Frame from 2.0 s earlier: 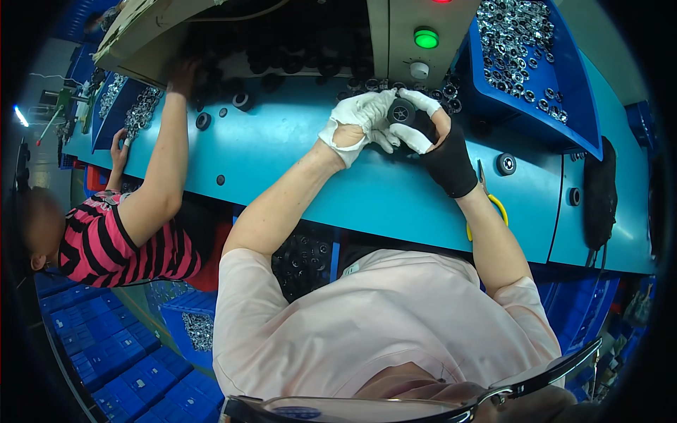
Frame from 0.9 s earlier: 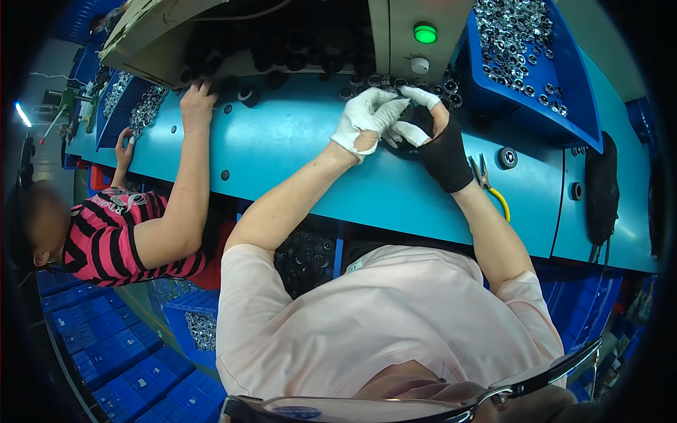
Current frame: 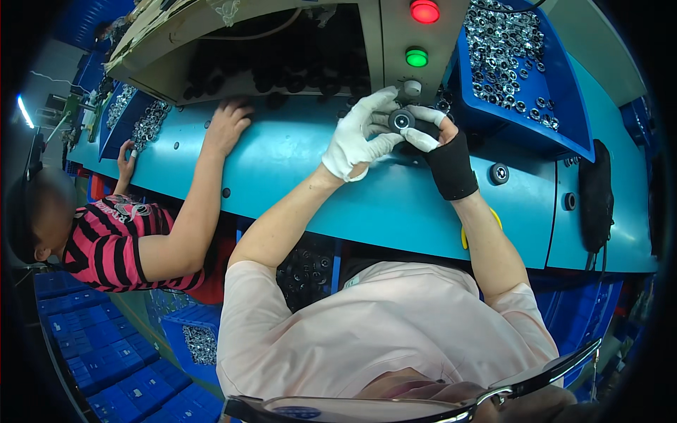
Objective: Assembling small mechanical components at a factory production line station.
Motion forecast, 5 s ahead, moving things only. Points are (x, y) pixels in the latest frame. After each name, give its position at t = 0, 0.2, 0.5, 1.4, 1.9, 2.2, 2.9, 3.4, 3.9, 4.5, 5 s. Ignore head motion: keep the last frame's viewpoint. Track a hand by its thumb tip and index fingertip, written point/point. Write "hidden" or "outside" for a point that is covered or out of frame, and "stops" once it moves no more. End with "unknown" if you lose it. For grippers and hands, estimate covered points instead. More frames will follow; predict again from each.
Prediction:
black toy wheel with chrome hub: (402, 121) (398, 123) (378, 123) hidden hidden hidden hidden hidden hidden hidden hidden
black rubber toy tire: hidden hidden hidden hidden hidden hidden (373, 107) (390, 120) (393, 120) (376, 116) (393, 118)
left hand: (399, 138)/(391, 94) (399, 133)/(397, 107) (380, 127)/(379, 118) (325, 74)/(324, 56) (349, 34)/(345, 23) (330, 37)/(329, 23) (353, 93)/(379, 100) (376, 101)/(397, 109) (382, 102)/(398, 111) (379, 122)/(399, 110) (382, 104)/(392, 106)
right hand: (406, 134)/(407, 112) (404, 138)/(406, 116) (412, 126)/(414, 105) (411, 131)/(412, 112) (407, 137)/(403, 116) (406, 144)/(403, 125) (406, 129)/(409, 107) (407, 130)/(410, 109) (409, 128)/(412, 108) (404, 133)/(410, 101) (411, 123)/(419, 100)

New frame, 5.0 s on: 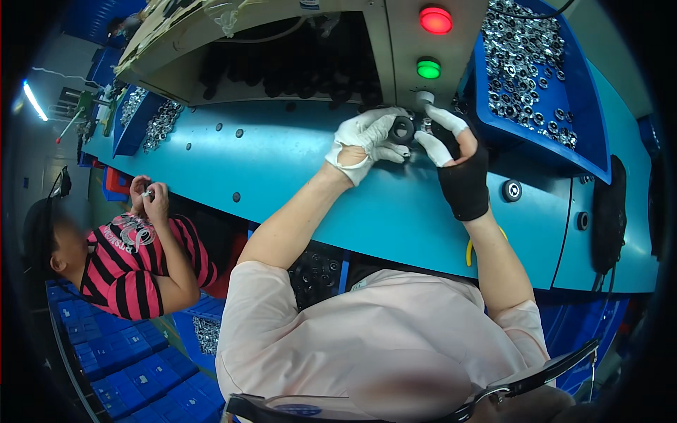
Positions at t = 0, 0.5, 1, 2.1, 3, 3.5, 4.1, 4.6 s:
black rubber toy tire: (401, 130) (406, 131) (404, 133) (405, 129) (417, 136) (424, 147) hidden hidden
left hand: (389, 116)/(401, 115) (390, 116)/(406, 117) (398, 123)/(401, 115) (395, 118)/(403, 111) (421, 147)/(419, 124) (428, 154)/(419, 138) (419, 139)/(418, 146) (400, 128)/(411, 139)
right hand: (419, 138)/(428, 113) (413, 143)/(421, 118) (422, 136)/(429, 112) (419, 141)/(425, 116) (424, 155)/(423, 118) (425, 157)/(433, 144) (416, 154)/(419, 141) (408, 149)/(408, 138)

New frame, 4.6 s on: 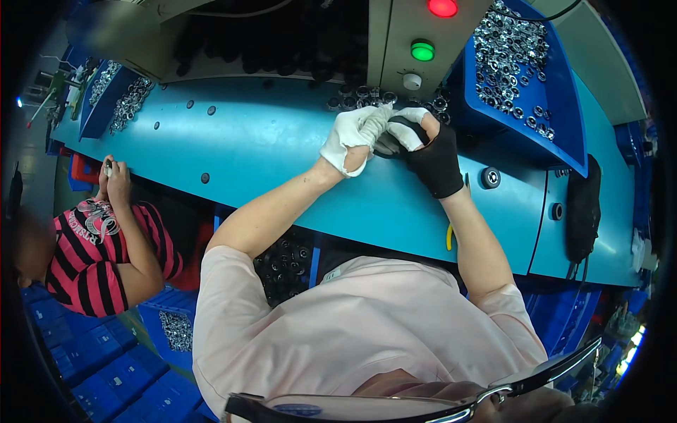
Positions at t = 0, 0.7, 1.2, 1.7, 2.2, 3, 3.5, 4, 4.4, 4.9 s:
black rubber toy tire: hidden (399, 125) (394, 120) (389, 114) (398, 117) (394, 114) (397, 110) (362, 140) hidden hidden
left hand: (388, 110)/(397, 122) (392, 117)/(395, 114) (393, 116)/(391, 109) (397, 123)/(390, 109) (391, 134)/(395, 106) (386, 100)/(391, 96) (372, 83)/(390, 91) (375, 129)/(378, 107) (252, 269)/(250, 255) (316, 56)/(314, 38)
right hand: (395, 130)/(395, 120) (391, 134)/(395, 114) (389, 133)/(398, 110) (393, 135)/(400, 98) (395, 123)/(400, 109) (392, 128)/(398, 95) (394, 125)/(398, 96) (363, 164)/(361, 115) (400, 112)/(394, 91) (394, 131)/(390, 114)

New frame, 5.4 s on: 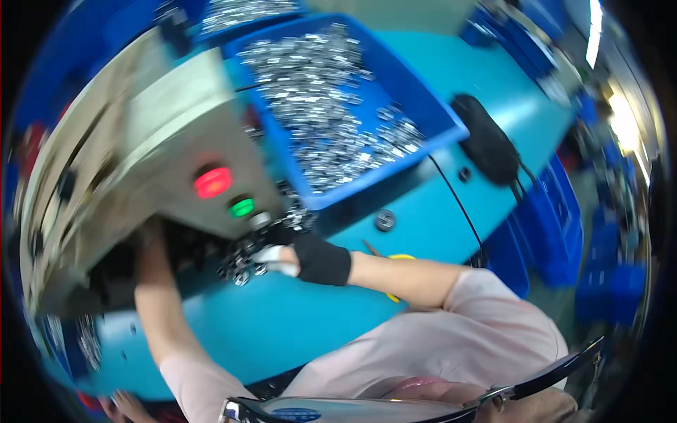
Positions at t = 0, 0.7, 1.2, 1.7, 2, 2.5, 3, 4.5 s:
left hand: (183, 164)/(176, 148) (173, 181)/(167, 165) (251, 254)/(236, 240) (266, 256)/(253, 231) (265, 258)/(255, 234) (261, 258)/(250, 236) (260, 257)/(256, 238) (238, 252)/(255, 239)
right hand: (272, 269)/(253, 259) (268, 265)/(252, 253) (278, 262)/(268, 239) (283, 254)/(276, 232) (283, 258)/(273, 234) (289, 227)/(273, 215) (283, 260)/(268, 239) (282, 257)/(275, 235)

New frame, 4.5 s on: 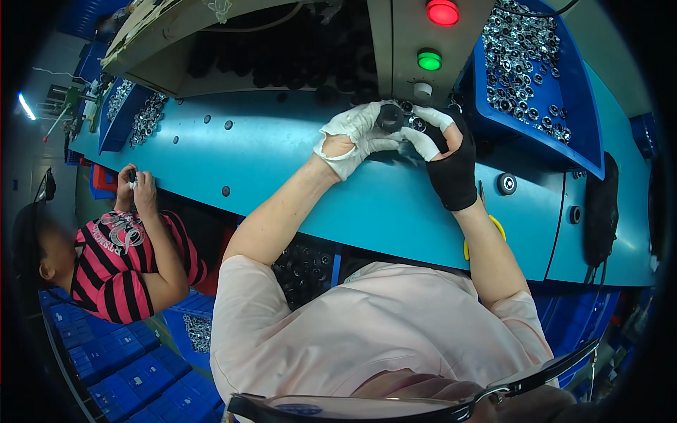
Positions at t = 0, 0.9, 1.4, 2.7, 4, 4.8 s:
black rubber toy tire: (390, 117) (393, 119) (391, 121) (392, 119) hidden (400, 143)
left hand: (374, 103)/(393, 107) (375, 106)/(394, 109) (393, 137)/(383, 88) (395, 139)/(382, 86) (402, 141)/(401, 103) (402, 150)/(398, 134)
right hand: (410, 135)/(419, 112) (408, 133)/(418, 112) (410, 135)/(414, 114) (408, 135)/(413, 115) (400, 147)/(399, 120) (404, 153)/(408, 135)

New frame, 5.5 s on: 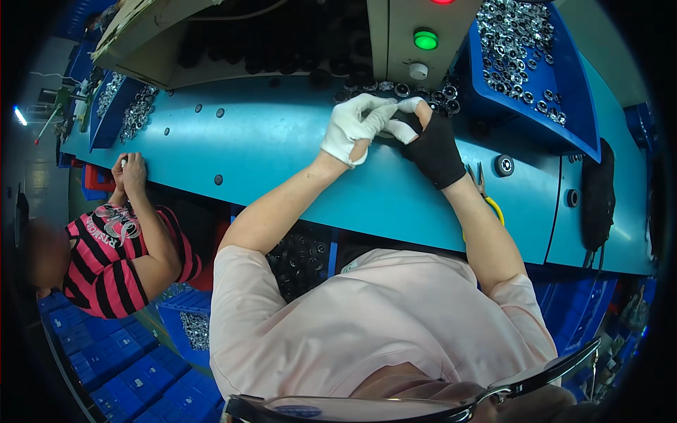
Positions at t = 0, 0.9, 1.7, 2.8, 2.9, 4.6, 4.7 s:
left hand: (391, 109)/(394, 107) (390, 107)/(395, 100) (387, 102)/(389, 101) (387, 91)/(392, 89) (387, 91)/(392, 89) (326, 39)/(312, 20) (329, 32)/(311, 13)
right hand: (390, 125)/(397, 110) (394, 118)/(400, 109) (390, 115)/(399, 100) (391, 124)/(395, 89) (391, 124)/(395, 89) (379, 113)/(384, 105) (381, 113)/(384, 107)

